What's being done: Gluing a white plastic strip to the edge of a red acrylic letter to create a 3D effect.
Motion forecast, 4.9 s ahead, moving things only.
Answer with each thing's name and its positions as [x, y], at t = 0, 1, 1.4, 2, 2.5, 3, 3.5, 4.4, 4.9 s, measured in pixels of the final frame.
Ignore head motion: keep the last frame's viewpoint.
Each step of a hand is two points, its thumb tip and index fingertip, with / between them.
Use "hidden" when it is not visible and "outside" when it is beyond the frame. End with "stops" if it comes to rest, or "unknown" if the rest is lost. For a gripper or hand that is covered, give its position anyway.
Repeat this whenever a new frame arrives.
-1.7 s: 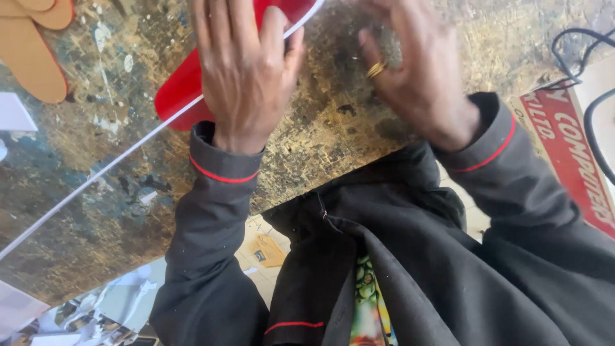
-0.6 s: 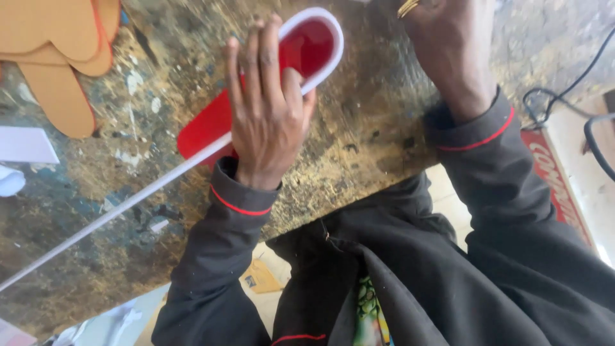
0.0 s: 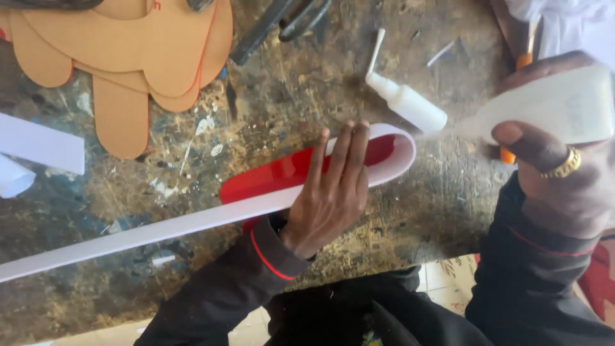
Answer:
long white plastic strip: [235, 211] [245, 203] [245, 204] [245, 207] [239, 213] [228, 225] [215, 230] stops
translucent glue squeeze bottle: [543, 108] [411, 125] [410, 130] [540, 124] [520, 96] [524, 102] stops
small white spray bottle with long nozzle: [413, 107] [413, 107] [413, 107] [413, 107] [413, 107] [413, 107] [451, 107] hidden hidden
left hand: [365, 168]/[356, 153] [377, 169]/[373, 130] [377, 167]/[372, 130] [369, 166]/[360, 141] [363, 166]/[355, 164] [367, 168]/[353, 162] [362, 173]/[347, 168] [361, 171]/[347, 173] [363, 170]/[347, 165]
right hand: [500, 126]/[532, 79] [392, 132]/[386, 120] [385, 136]/[381, 124] [528, 128]/[512, 104] [488, 97]/[556, 77] [444, 121]/[459, 113] [464, 108]/[448, 115] [422, 135]/[449, 155] [442, 138]/[468, 136]

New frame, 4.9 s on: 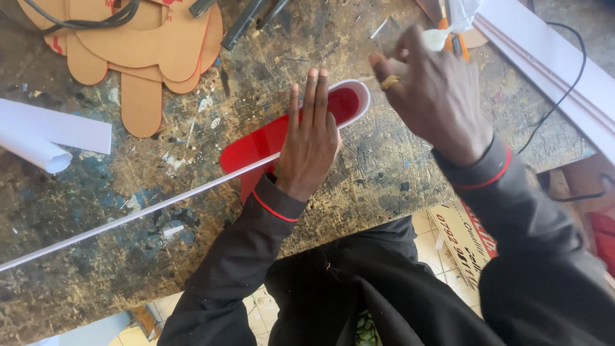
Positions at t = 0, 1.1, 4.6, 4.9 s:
red acrylic letter: [279, 136] [279, 138] [296, 136] [296, 134]
long white plastic strip: [213, 183] [247, 174] [221, 191] [222, 190]
left hand: [333, 124]/[319, 121] [328, 124]/[325, 102] [278, 160]/[273, 160] [278, 159]/[273, 160]
right hand: [376, 66]/[398, 66] [352, 115]/[364, 117] unknown

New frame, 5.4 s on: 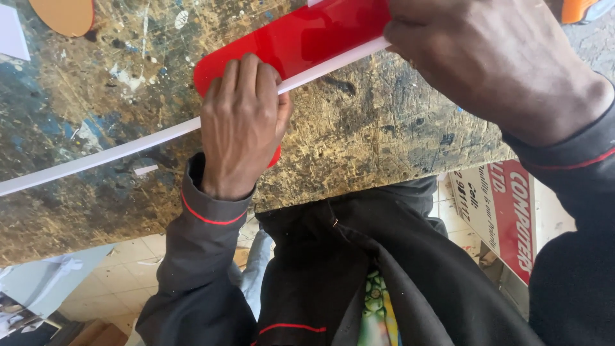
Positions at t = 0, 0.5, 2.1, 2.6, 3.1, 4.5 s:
red acrylic letter: [306, 42] [299, 39] [299, 47] [302, 38] [311, 28] [279, 35]
long white plastic strip: [192, 125] [190, 124] [190, 128] [187, 124] [185, 121] [177, 120]
left hand: [270, 82]/[267, 87] [268, 80]/[266, 88] [273, 79]/[267, 87] [271, 76]/[267, 87] [272, 77]/[264, 75] [268, 72]/[260, 51]
right hand: [394, 40]/[410, 32] [369, 27]/[389, 30] unknown

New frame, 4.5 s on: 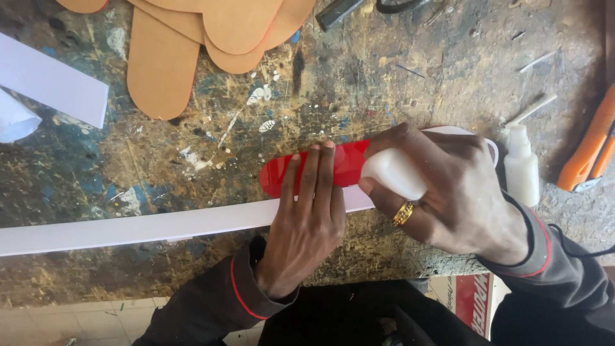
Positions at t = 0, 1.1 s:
red acrylic letter: [353, 161] [373, 161]
translucent glue squeeze bottle: [394, 174] [457, 156]
right hand: [372, 176]/[372, 155] [441, 161]/[438, 158]

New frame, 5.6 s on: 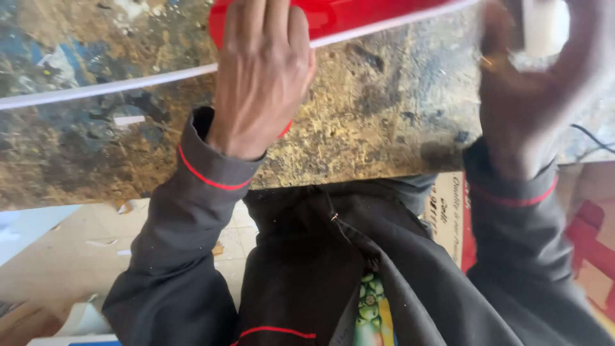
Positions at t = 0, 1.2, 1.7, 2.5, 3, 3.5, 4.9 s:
red acrylic letter: [344, 12] [334, 24] [330, 28] [333, 20] [321, 9] outside outside
long white plastic strip: [200, 70] [200, 73] [201, 76] [202, 73] [204, 69] [202, 70] [187, 53]
left hand: [288, 21]/[285, 20] [302, 39]/[287, 21] [299, 37]/[290, 1] [288, 32]/[285, 46] [282, 38]/[289, 46] [299, 32]/[292, 37] [307, 28]/[291, 27]

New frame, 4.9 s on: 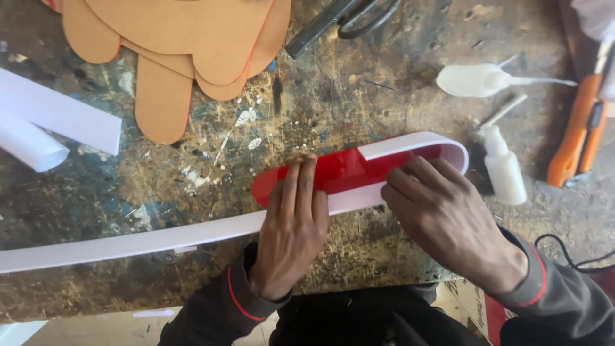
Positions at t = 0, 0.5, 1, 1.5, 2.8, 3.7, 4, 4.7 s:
long white plastic strip: [240, 224] [235, 228] [231, 231] [226, 230] [228, 226] [228, 231] [231, 232] [231, 236]
small white spray bottle with long nozzle: [504, 171] [504, 171] [475, 189] [389, 132] [566, 114] [558, 132] stops
right hand: [397, 189]/[402, 204] [512, 163]/[546, 157] [496, 228]/[459, 203] [385, 161]/[407, 150] [543, 144]/[590, 115] [380, 196]/[382, 182] [383, 202]/[389, 192] [393, 218]/[393, 199]

